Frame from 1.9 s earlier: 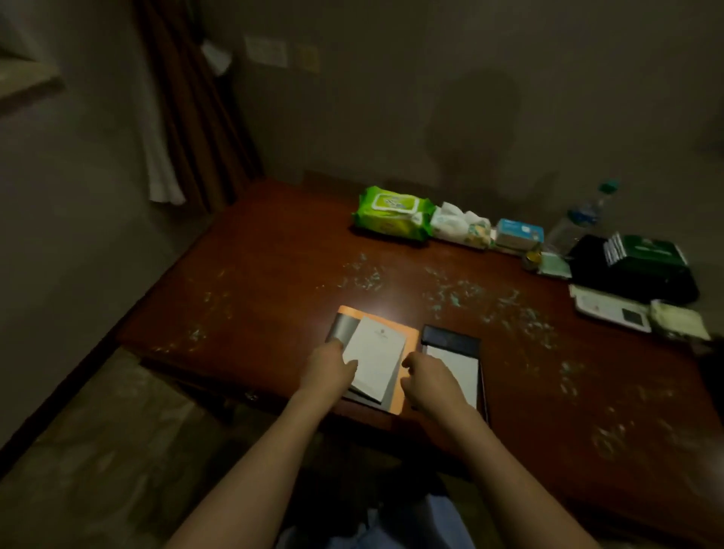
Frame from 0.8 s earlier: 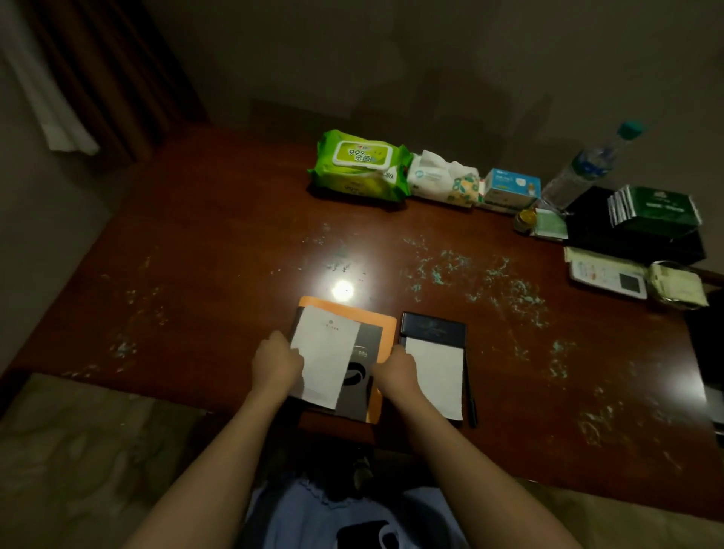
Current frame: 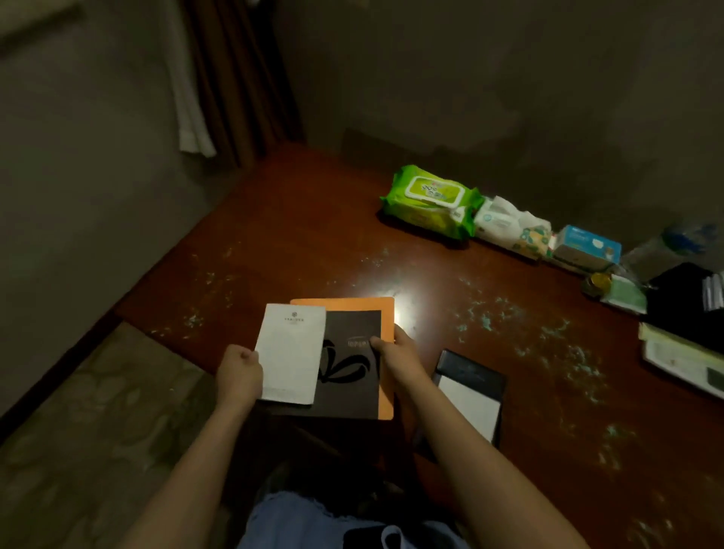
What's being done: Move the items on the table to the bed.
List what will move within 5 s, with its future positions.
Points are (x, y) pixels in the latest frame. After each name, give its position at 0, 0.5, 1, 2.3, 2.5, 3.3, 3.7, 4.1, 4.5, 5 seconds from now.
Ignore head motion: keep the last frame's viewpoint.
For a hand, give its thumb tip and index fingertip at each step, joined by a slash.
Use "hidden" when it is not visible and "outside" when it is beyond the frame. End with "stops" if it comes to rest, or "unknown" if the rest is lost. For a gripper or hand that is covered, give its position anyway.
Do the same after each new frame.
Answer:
white note paper: (290, 353) (41, 472) outside outside outside outside outside outside hidden hidden
brown and orange booklet: (337, 359) (154, 433) outside outside outside outside outside outside hidden hidden
left hand: (250, 354)/(252, 357) outside/(10, 503) outside outside outside outside outside outside outside (326, 436)/(324, 416)
right hand: (373, 342)/(364, 330) (179, 394)/(166, 381) outside outside outside outside outside outside outside (372, 462)/(376, 435)

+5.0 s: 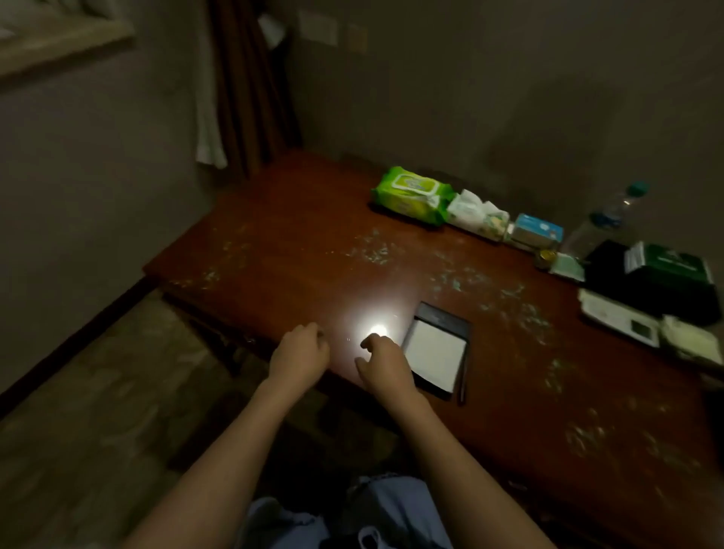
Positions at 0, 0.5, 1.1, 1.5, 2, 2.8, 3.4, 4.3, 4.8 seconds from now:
black notepad holder with paper: (436, 349) (437, 348) (430, 350) (430, 351) (426, 359) (369, 272) (345, 242) (442, 294) outside
black pen: (464, 378) (464, 378) (463, 363) (437, 332) (405, 335) (353, 251) (333, 225) (447, 263) outside
green wet wipes pack: (413, 195) (413, 195) (413, 195) (413, 195) (413, 195) (413, 195) (407, 193) (544, 293) outside
left hand: (322, 335)/(321, 326) (426, 339)/(421, 330) (436, 336)/(432, 331) (440, 335)/(433, 321) (433, 339)/(396, 330) (373, 236)/(353, 250) (343, 202)/(327, 219) (456, 257)/(437, 269) outside
right hand: (358, 356)/(361, 342) (473, 371)/(473, 371) (468, 362)/(473, 369) (439, 334)/(449, 341) (451, 348)/(453, 358) (417, 232)/(428, 226) (396, 201)/(403, 173) (547, 275)/(593, 253) outside

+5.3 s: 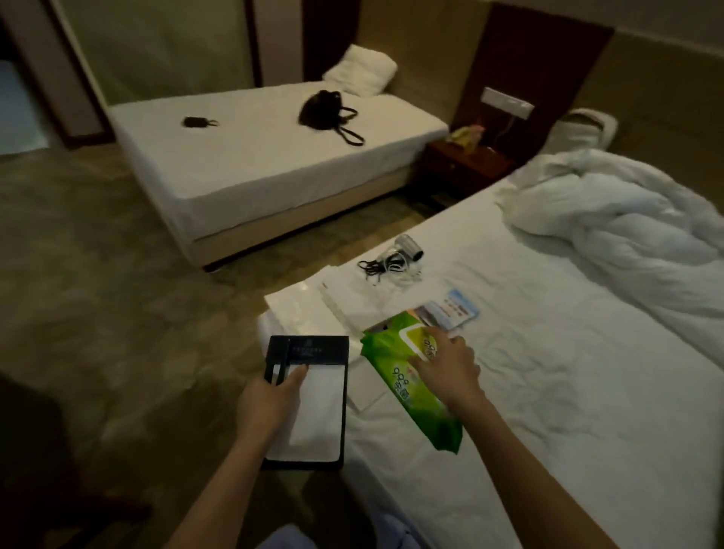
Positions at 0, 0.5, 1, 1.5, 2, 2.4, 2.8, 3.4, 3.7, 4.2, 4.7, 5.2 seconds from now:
black notepad holder with paper: (308, 401) (420, 380) (462, 351) (477, 337) stops
black pen: (283, 361) (411, 339) (458, 326) (478, 341) stops
green wet wipes pack: (414, 371) (503, 417) (528, 403) (495, 404) (445, 373) stops
left hand: (301, 367)/(297, 389) (434, 342)/(412, 352) (481, 319)/(462, 324) (467, 319)/(442, 312) (413, 329)/(403, 328) (459, 342)/(453, 340) (596, 520)/(605, 512) outside unknown
right hand: (408, 351)/(426, 327) (509, 393)/(531, 386) (536, 383)/(561, 383) (499, 378)/(529, 388) (448, 347)/(478, 364) (480, 392)/(495, 401) outside unknown

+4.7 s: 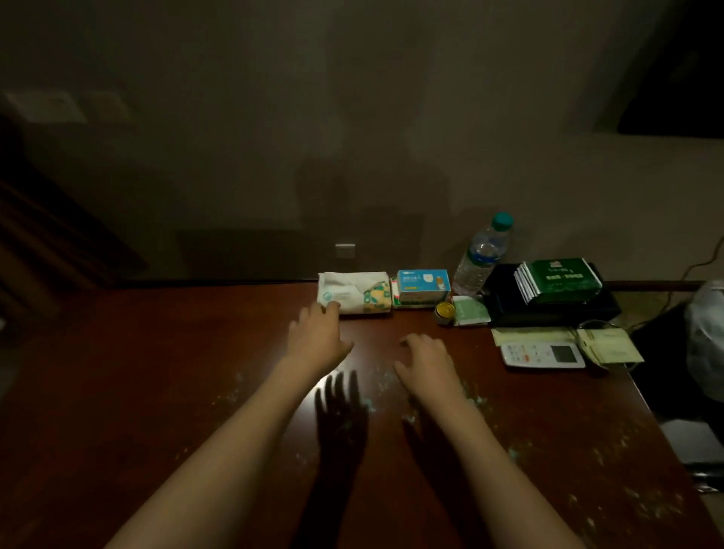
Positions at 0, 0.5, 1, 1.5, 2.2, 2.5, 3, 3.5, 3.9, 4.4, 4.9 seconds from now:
white patterned tissue pack: (354, 292) (356, 291) (334, 311) (156, 450) outside hidden hidden outside outside stops
small blue box: (423, 284) (420, 282) (411, 272) (228, 386) hidden hidden hidden hidden hidden hidden hidden
left hand: (352, 336)/(335, 300) (376, 316)/(373, 261) (358, 313)/(345, 270) (186, 447)/(125, 401) unknown
right hand: (395, 357)/(401, 338) (420, 296)/(421, 256) (411, 287)/(413, 255) (246, 406)/(230, 353) unknown

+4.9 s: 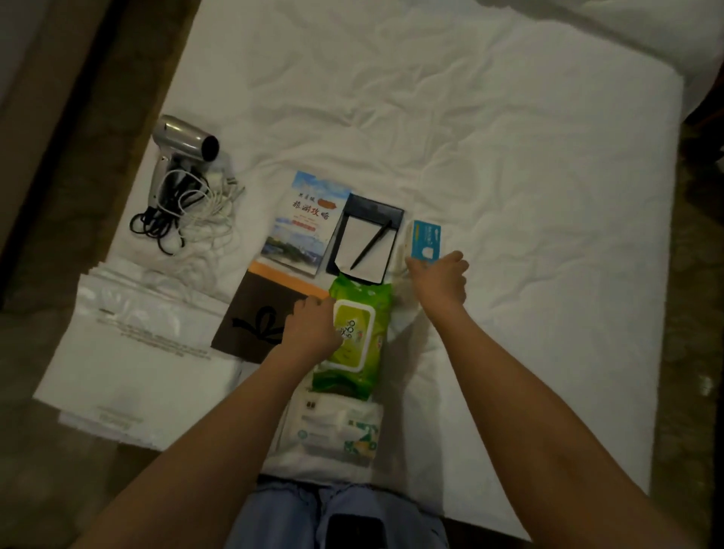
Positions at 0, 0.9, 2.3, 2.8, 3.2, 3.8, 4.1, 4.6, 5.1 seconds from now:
small blue box: (424, 245) (411, 255) stops
left hand: (339, 330)/(331, 297) (404, 425)/(423, 382) outside outside outside outside outside outside unknown
right hand: (409, 256)/(449, 257) (461, 465)/(483, 451) outside outside outside outside outside outside unknown

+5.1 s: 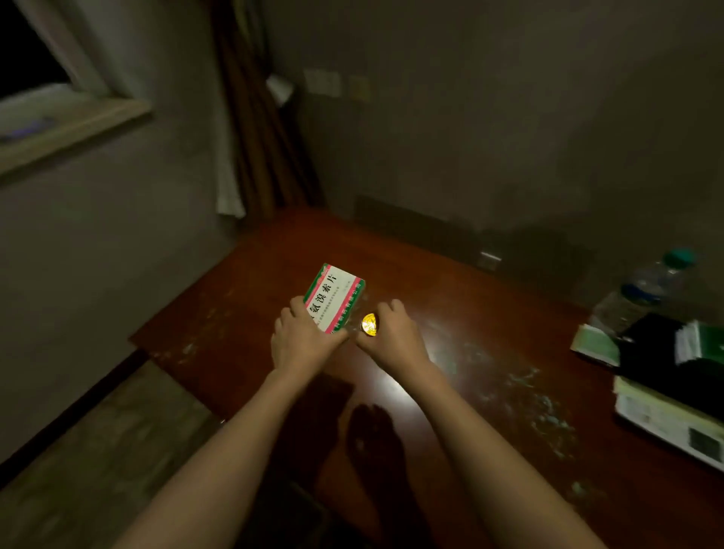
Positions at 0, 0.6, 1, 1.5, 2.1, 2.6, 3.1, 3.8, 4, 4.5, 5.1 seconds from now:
white, red and green medicine box: (331, 301) outside outside hidden hidden outside outside outside outside hidden hidden
small gold-lidded jar: (370, 325) outside outside hidden outside outside outside hidden hidden hidden hidden
left hand: (348, 324)/(298, 297) outside outside unknown
right hand: (356, 329)/(373, 317) outside outside unknown

